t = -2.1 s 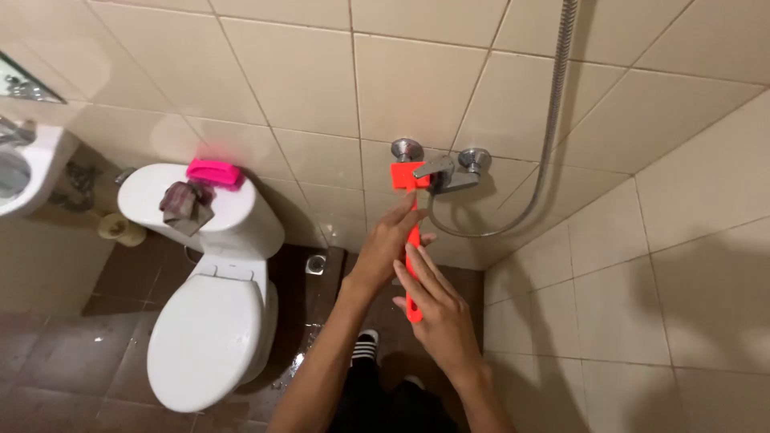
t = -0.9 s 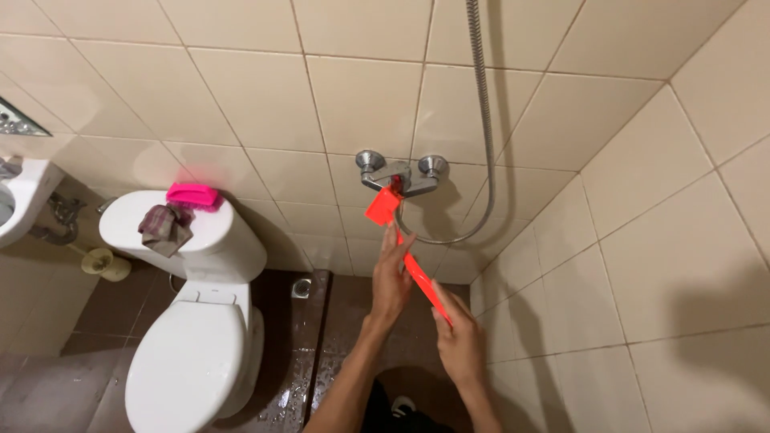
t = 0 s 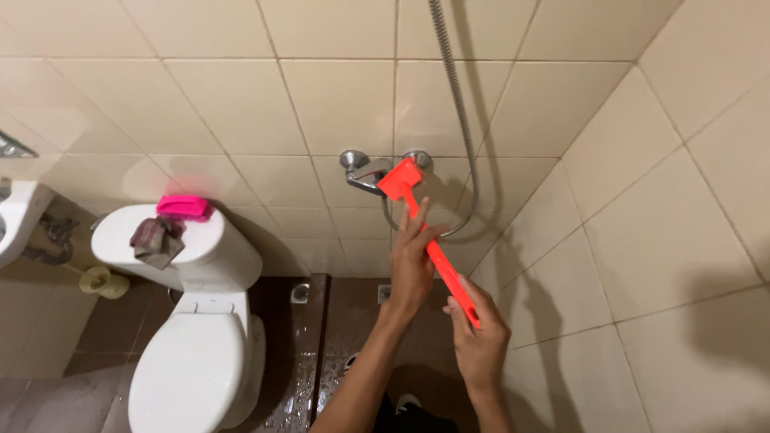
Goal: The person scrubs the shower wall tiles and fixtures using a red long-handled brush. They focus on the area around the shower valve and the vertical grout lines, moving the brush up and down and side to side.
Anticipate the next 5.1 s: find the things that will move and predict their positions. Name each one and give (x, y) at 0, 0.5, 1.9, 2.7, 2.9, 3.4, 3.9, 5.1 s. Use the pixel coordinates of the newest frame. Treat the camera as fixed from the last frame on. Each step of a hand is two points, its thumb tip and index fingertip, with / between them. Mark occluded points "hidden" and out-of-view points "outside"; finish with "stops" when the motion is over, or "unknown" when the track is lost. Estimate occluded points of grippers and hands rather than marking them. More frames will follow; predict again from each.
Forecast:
red long-handled brush: (432, 247) (414, 228) (404, 222) (409, 223) (399, 229) (426, 228) (427, 244) (424, 176)
left hand: (433, 241)/(444, 229) (405, 224)/(423, 197) (402, 215)/(411, 202) (405, 227)/(412, 213) (395, 232)/(401, 217) (415, 225)/(424, 212) (424, 255)/(430, 237) (405, 171)/(404, 159)
right hand: (454, 301)/(462, 274) (430, 277)/(434, 252) (415, 286)/(415, 253) (426, 289)/(425, 259) (422, 294)/(419, 266) (444, 288)/(446, 256) (442, 307)/(446, 277) (456, 215)/(449, 201)

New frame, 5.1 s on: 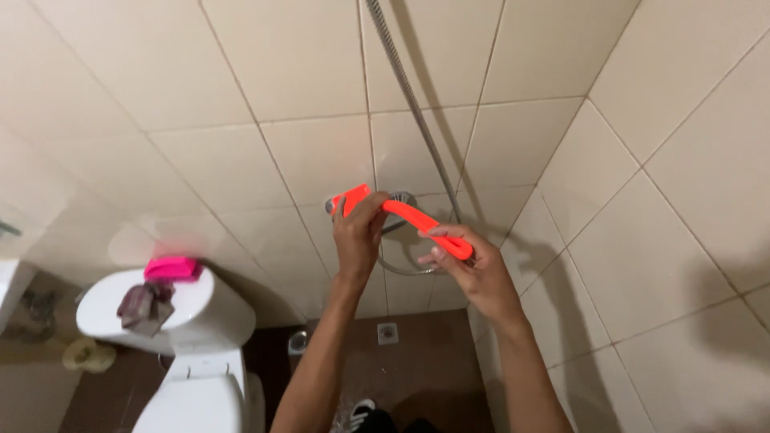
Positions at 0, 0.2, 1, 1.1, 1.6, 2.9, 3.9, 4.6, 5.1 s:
red long-handled brush: (404, 212) (400, 208) (442, 227) (442, 227) (443, 220) (419, 244) (427, 247) (423, 248) (421, 251)
left hand: (386, 208)/(384, 197) (385, 203)/(384, 194) (428, 222)/(436, 210) (427, 223)/(434, 211) (430, 225)/(442, 205) (417, 249)/(425, 226) (418, 245)/(425, 230) (414, 246)/(423, 225) (412, 252)/(422, 234)
right hand: (437, 246)/(430, 233) (424, 242)/(417, 229) (460, 266)/(460, 264) (464, 269)/(462, 265) (458, 255)/(459, 253) (418, 281)/(417, 257) (437, 286)/(428, 260) (434, 287)/(425, 260) (432, 291)/(423, 266)

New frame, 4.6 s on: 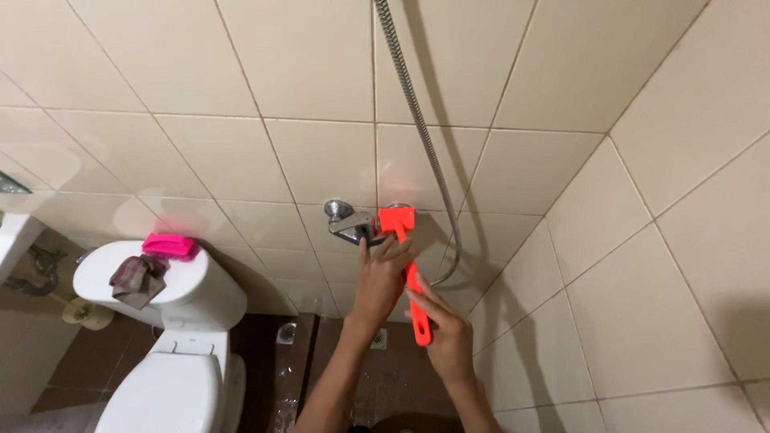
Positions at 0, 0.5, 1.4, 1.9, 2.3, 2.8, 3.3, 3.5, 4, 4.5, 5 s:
red long-handled brush: (410, 272) (408, 275) (412, 271) (413, 290) (400, 296) (401, 296) (401, 301) (394, 287) (395, 289) stops
left hand: (402, 267)/(415, 247) (399, 274)/(412, 256) (400, 259)/(404, 240) (406, 276)/(414, 265) (397, 298)/(403, 280) (402, 304)/(403, 285) (398, 302)/(403, 288) (394, 293)/(398, 276) (397, 295)/(396, 274) stops
right hand: (416, 315)/(410, 287) (412, 319)/(406, 293) (415, 320)/(410, 294) (430, 337)/(414, 326) (417, 357)/(408, 339) (422, 353)/(417, 346) (417, 351)/(416, 330) (418, 342)/(415, 332) (415, 345)/(411, 344) (418, 348)/(413, 351) (418, 347)/(409, 344)

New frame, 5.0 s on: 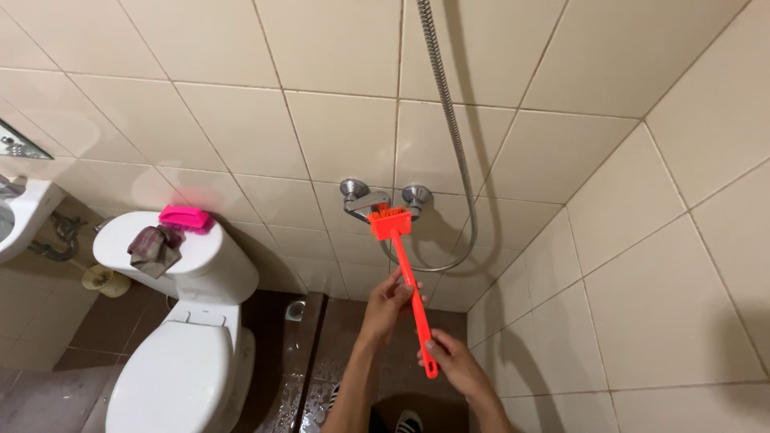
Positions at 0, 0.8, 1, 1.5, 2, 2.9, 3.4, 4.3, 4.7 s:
red long-handled brush: (411, 286) (415, 276) (407, 294) (402, 295) (401, 286) (401, 302) (404, 301) (415, 301) (421, 290)
left hand: (409, 288)/(406, 266) (414, 285)/(412, 258) (406, 295)/(405, 276) (400, 294)/(400, 278) (400, 287)/(401, 271) (396, 293)/(396, 279) (407, 305)/(395, 277) (419, 311)/(412, 281) (426, 303)/(423, 275)
right hand: (429, 341)/(419, 337) (428, 338)/(424, 339) (425, 350)/(421, 352) (423, 351)/(422, 356) (422, 346)/(418, 347) (422, 357)/(417, 354) (424, 356)/(419, 351) (429, 352)/(422, 343) (431, 346)/(426, 335)

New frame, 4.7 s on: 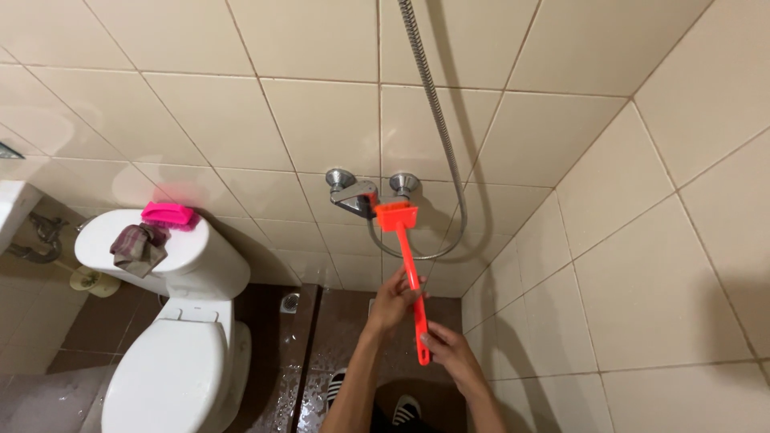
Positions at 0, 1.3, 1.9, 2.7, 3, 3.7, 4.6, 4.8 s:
left hand: (418, 292)/(415, 263) (413, 300)/(405, 272) (413, 300)/(404, 273) (405, 302)/(396, 274) (425, 298)/(419, 271) (414, 296)/(407, 268) (408, 292)/(401, 266) (426, 288)/(420, 259)

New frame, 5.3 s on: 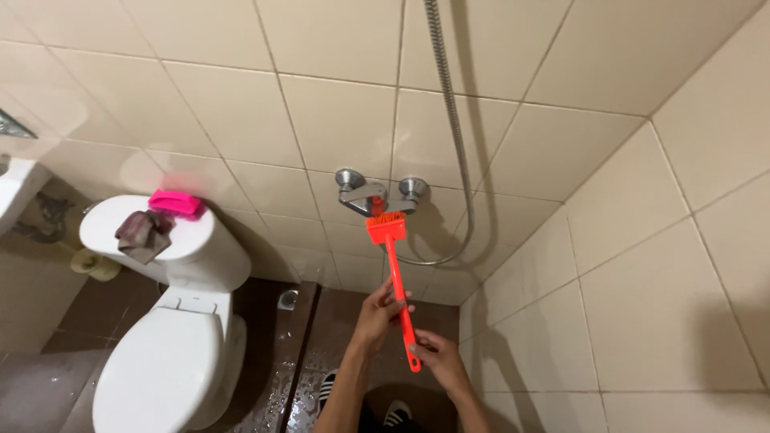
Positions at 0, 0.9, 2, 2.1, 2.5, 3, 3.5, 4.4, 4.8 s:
red long-handled brush: (399, 290) (390, 289) (393, 282) (395, 281) (378, 267) (366, 262) (401, 284) (373, 261) (374, 263)
left hand: (401, 303)/(395, 275) (390, 295)/(386, 274) (384, 272)/(391, 261) (386, 269)/(393, 263) (370, 253)/(375, 245) (358, 248)/(361, 238) (391, 268)/(399, 262) (371, 235)/(372, 235) (370, 231)/(373, 234)
right hand: (412, 345)/(411, 332) (412, 340)/(413, 328) (442, 332)/(443, 313) (440, 331)/(442, 312) (424, 312)/(424, 293) (413, 307)/(413, 288) (456, 330)/(460, 312) (390, 330)/(384, 314) (390, 326)/(382, 315)

